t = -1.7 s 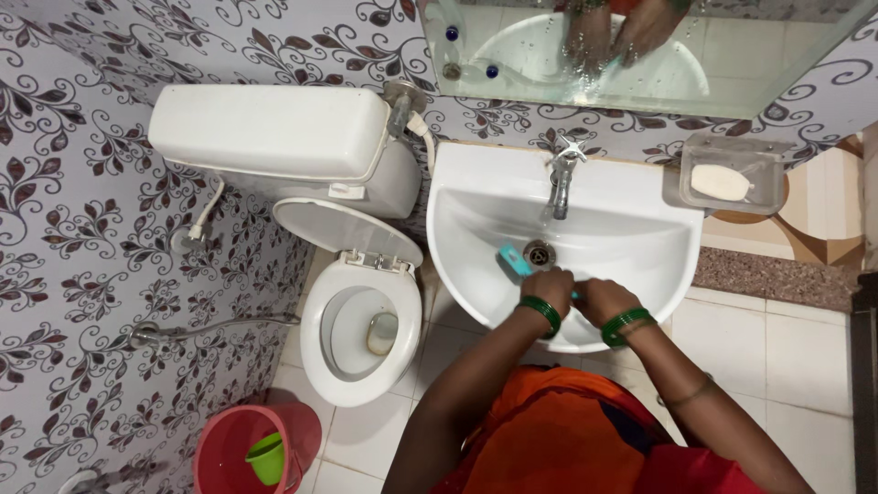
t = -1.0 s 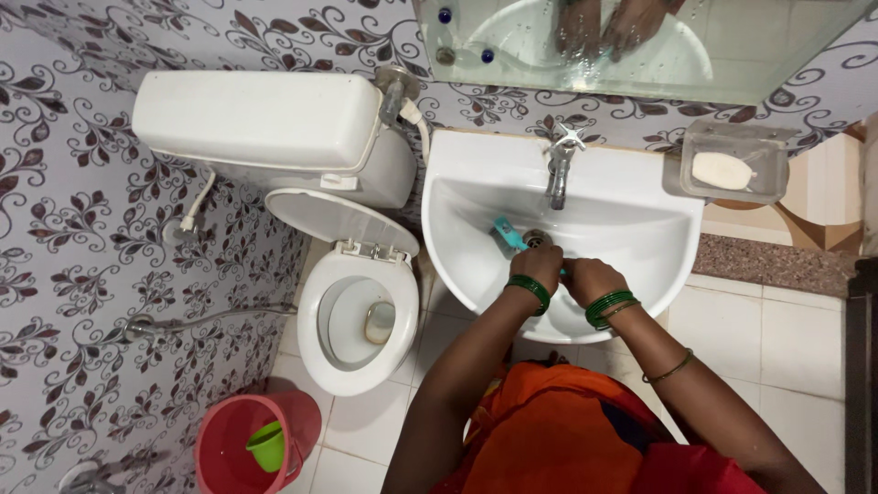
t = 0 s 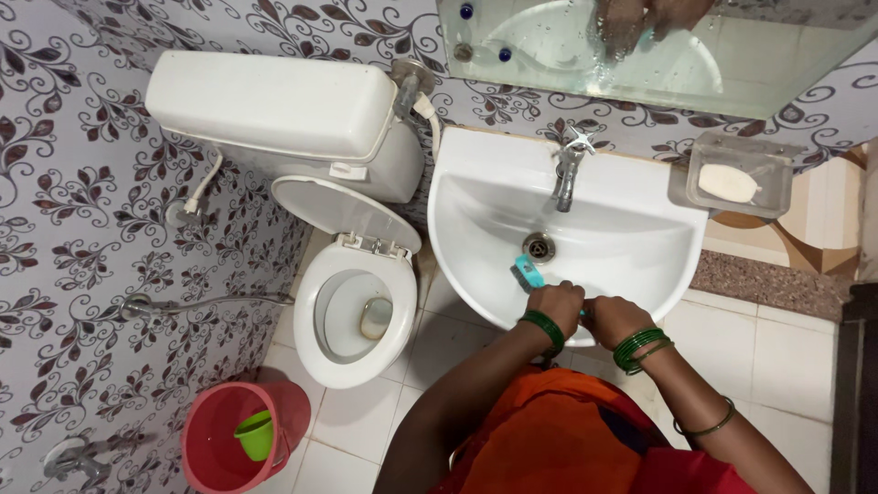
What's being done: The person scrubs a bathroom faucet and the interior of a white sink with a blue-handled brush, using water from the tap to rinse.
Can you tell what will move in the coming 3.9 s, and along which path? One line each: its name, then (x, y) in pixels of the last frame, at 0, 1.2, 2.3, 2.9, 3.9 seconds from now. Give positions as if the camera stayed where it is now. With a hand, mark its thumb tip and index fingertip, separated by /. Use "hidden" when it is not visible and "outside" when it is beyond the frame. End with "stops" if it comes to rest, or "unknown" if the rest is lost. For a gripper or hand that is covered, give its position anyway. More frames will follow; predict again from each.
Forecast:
turquoise scrub brush: (549, 291) (582, 276) (613, 280) (635, 205) (665, 220)
left hand: (571, 310)/(571, 299) (605, 299)/(605, 289) (631, 309)/(640, 287) (656, 227)/(659, 220) (669, 266)/(682, 238)
right hand: (581, 317)/(584, 320) (621, 307)/(620, 309) (646, 325)/(642, 298) (667, 252)/(660, 223) (674, 278)/(675, 247)

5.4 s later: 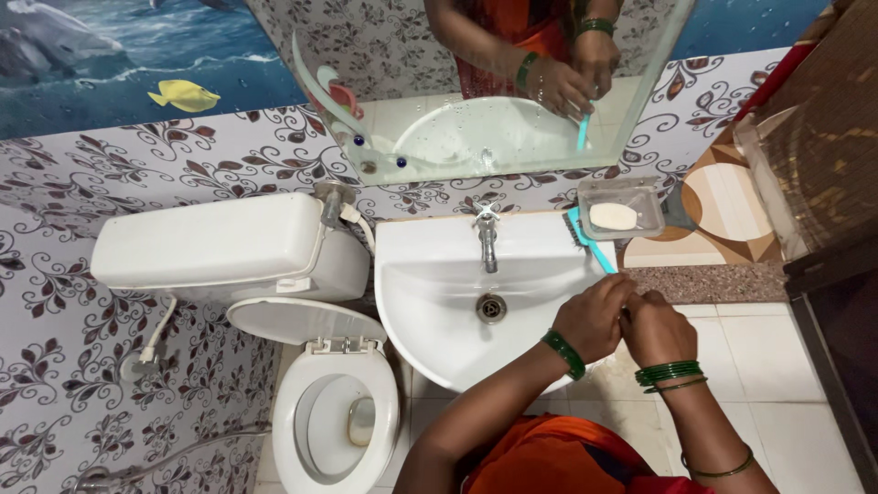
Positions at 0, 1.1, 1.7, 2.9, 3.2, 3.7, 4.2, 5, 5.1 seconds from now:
turquoise scrub brush: (604, 263) (589, 268) (552, 283) (549, 263) (554, 261) (555, 279) (614, 292) (626, 302) (627, 316)
left hand: (617, 319)/(632, 283) (598, 302)/(612, 281) (558, 315)/(563, 293) (556, 282)/(544, 261) (562, 278)/(550, 257) (565, 301)/(550, 279) (618, 326)/(605, 299) (633, 329)/(622, 313) (642, 344)/(627, 325)
right hand: (621, 313)/(626, 305) (613, 320)/(611, 297) (581, 325)/(576, 306) (562, 308)/(556, 277) (572, 301)/(567, 269) (575, 329)/(566, 294) (624, 346)/(622, 309) (644, 355)/(641, 319) (646, 372)/(642, 335)

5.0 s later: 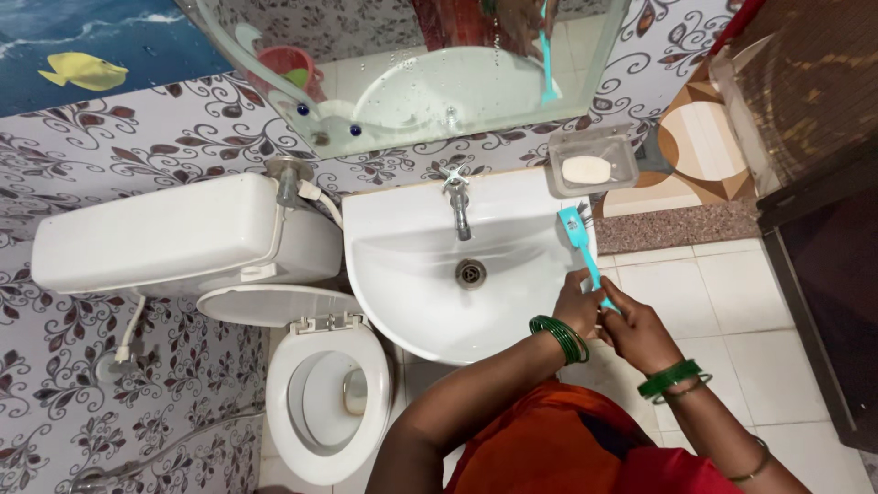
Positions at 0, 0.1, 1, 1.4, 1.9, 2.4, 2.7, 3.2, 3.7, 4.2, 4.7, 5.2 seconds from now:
turquoise scrub brush: (591, 266) (592, 281) (568, 263) (531, 262) (556, 248) (526, 251) (515, 253) (472, 258) (487, 259) (414, 264) (387, 256) (433, 246)
left hand: (599, 293)/(588, 277) (609, 307)/(594, 288) (578, 290)/(567, 268) (543, 268)/(534, 254) (577, 259)/(579, 239) (564, 268)/(555, 246) (554, 269)/(544, 247) (508, 266)/(499, 250) (521, 271)/(511, 252) (447, 283)/(440, 258) (408, 272)/(412, 258) (439, 267)/(445, 250)
right hand: (609, 319)/(606, 283) (612, 336)/(607, 299) (579, 299)/(570, 282) (542, 281)/(544, 276) (583, 267)/(579, 259) (578, 275)/(567, 255) (566, 276)/(555, 257) (518, 274)/(509, 259) (523, 274)/(521, 261) (455, 284)/(450, 266) (428, 280)/(424, 275) (446, 289)/(440, 297)

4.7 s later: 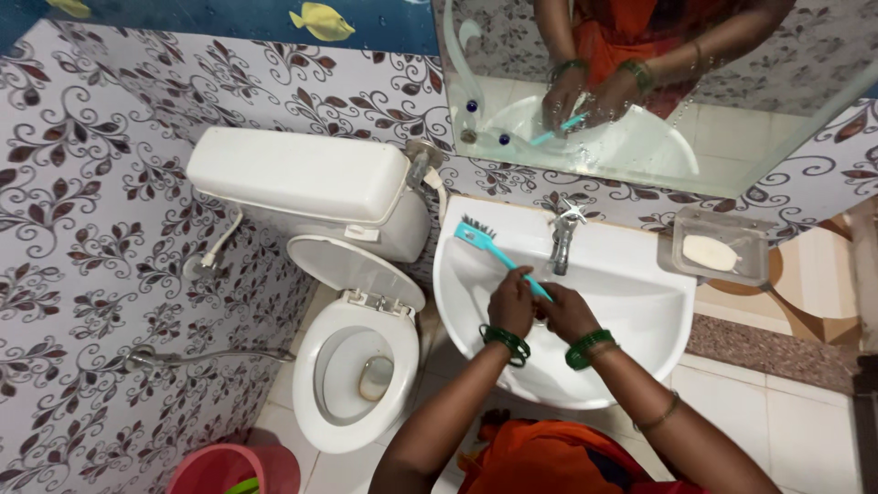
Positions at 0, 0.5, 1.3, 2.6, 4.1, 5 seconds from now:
turquoise scrub brush: (506, 261) (558, 267) (497, 285) (625, 320) (533, 354) (546, 351)
left hand: (524, 282)/(530, 271) (554, 289)/(564, 275) (516, 303)/(517, 287) (638, 330)/(641, 334) (553, 369)/(549, 368) (567, 365)/(562, 362)
right hand: (537, 297)/(531, 292) (558, 311)/(549, 316) (529, 321)/(522, 320) (646, 339)/(641, 327) (574, 372)/(564, 359) (589, 370)/(573, 352)

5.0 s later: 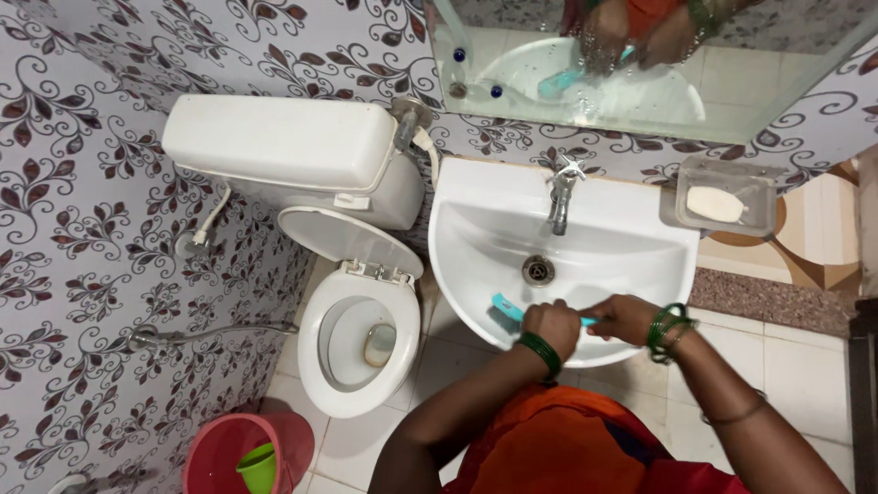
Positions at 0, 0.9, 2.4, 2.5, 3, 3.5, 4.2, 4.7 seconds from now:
turquoise scrub brush: (545, 317) (548, 314) (651, 339) (672, 323) (576, 330) (587, 286) (630, 291) (586, 341)
left hand: (566, 330)/(561, 327) (567, 326)/(566, 321) (676, 361)/(663, 356) (697, 345)/(689, 337) (606, 351)/(591, 343) (604, 301)/(601, 299) (648, 310)/(652, 300) (618, 356)/(603, 353)
right hand: (588, 334)/(572, 317) (585, 335)/(571, 315) (685, 365)/(675, 349) (704, 351)/(708, 349) (614, 350)/(606, 335) (612, 308)/(606, 303) (660, 313)/(650, 308) (635, 360)/(621, 341)

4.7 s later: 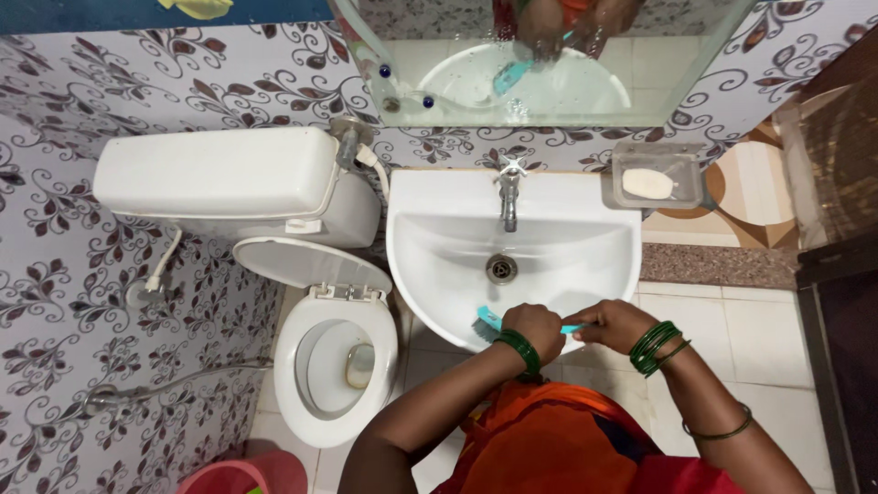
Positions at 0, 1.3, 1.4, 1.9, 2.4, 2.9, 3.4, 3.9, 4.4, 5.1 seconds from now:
turquoise scrub brush: (530, 327) (420, 247) (424, 238) (445, 217) (435, 205) (451, 210) (459, 214) (474, 216) (482, 217) (564, 265)
left hand: (560, 336)/(547, 336) (439, 264)/(443, 253) (442, 254)/(445, 240) (462, 232)/(464, 215) (454, 220)/(456, 204) (466, 229)/(471, 213) (465, 237)/(470, 218) (478, 239)/(484, 223) (489, 244)/(491, 226) (576, 288)/(580, 269)
right hand: (576, 337)/(562, 321) (456, 279)/(449, 256) (458, 271)/(450, 248) (477, 248)/(466, 228) (466, 235)/(454, 215) (484, 247)/(472, 232) (477, 265)/(472, 252) (486, 265)/(484, 249) (491, 267)/(490, 238) (605, 309)/(582, 281)

